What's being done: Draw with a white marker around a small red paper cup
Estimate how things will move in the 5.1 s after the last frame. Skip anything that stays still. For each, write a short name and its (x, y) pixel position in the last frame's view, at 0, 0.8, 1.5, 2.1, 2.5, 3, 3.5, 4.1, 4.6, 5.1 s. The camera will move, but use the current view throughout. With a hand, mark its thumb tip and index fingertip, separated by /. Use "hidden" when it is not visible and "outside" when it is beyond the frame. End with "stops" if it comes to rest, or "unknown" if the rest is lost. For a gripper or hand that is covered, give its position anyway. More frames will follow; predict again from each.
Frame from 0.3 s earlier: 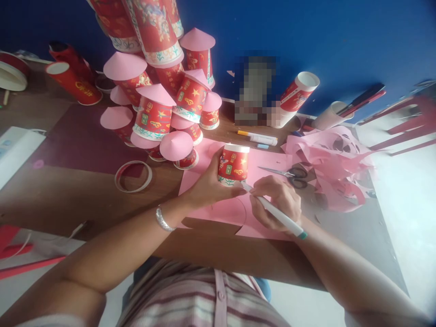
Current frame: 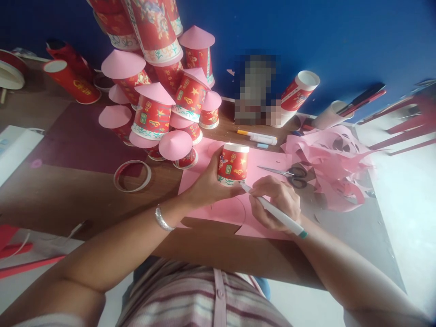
white marker with green end: (276, 212) (272, 216) (269, 215) (269, 211) (268, 213) (268, 214) (268, 214) (267, 216) (263, 219) (263, 220)
left hand: (252, 189)/(234, 150) (253, 191)/(234, 150) (254, 190)/(235, 148) (251, 188)/(233, 149) (252, 190)/(234, 151) (250, 190)/(233, 150) (250, 194)/(234, 148) (237, 164)/(234, 160) stops
right hand: (253, 193)/(251, 196) (248, 194)/(246, 198) (248, 194)/(246, 198) (249, 190)/(247, 196) (251, 190)/(248, 198) (248, 193)/(246, 199) (248, 192)/(246, 198) (246, 193)/(244, 201) (243, 197)/(241, 205) (244, 197)/(241, 205)

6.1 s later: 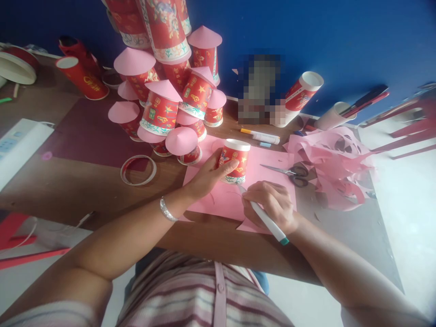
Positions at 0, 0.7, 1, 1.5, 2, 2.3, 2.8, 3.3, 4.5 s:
left hand: (240, 159)/(238, 157) (243, 161)/(237, 159) (238, 159)/(238, 157) (231, 154)/(236, 149) (232, 155)/(236, 151) (234, 157)/(237, 154) (236, 158)/(237, 155) (230, 154)/(237, 151) (228, 155)/(235, 153)

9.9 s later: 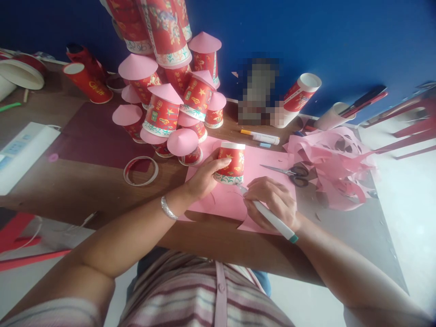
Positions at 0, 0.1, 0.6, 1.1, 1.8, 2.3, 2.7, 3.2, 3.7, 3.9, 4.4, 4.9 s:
white marker with green end: (270, 215) (270, 215) (268, 214) (269, 213) (268, 216) (267, 215) (267, 215) (269, 218) (267, 216) (266, 215) (269, 217) (262, 221)
right hand: (246, 197)/(244, 201) (247, 196)/(244, 200) (246, 195)/(243, 198) (247, 192)/(244, 196) (246, 196)/(242, 200) (245, 194)/(243, 199) (245, 196)/(242, 200) (246, 199)/(244, 204) (245, 194)/(243, 198) (244, 194)/(242, 199) (247, 198)/(244, 202) (241, 204)/(239, 211)

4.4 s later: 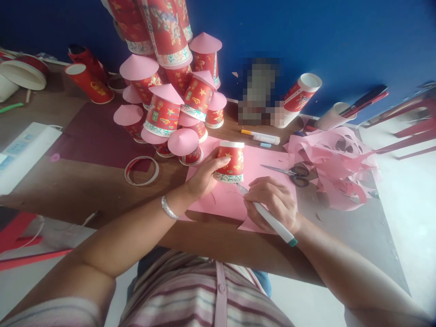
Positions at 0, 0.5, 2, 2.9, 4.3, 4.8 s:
left hand: (230, 157)/(235, 153) (229, 154)/(233, 154) (237, 158)/(237, 155) (219, 149)/(229, 147) (226, 154)/(235, 154) (230, 155)/(236, 158)
right hand: (247, 198)/(245, 202) (242, 204)/(240, 210) (244, 195)/(242, 199) (246, 200)/(242, 201) (246, 199)/(244, 197) (246, 199)/(243, 198)

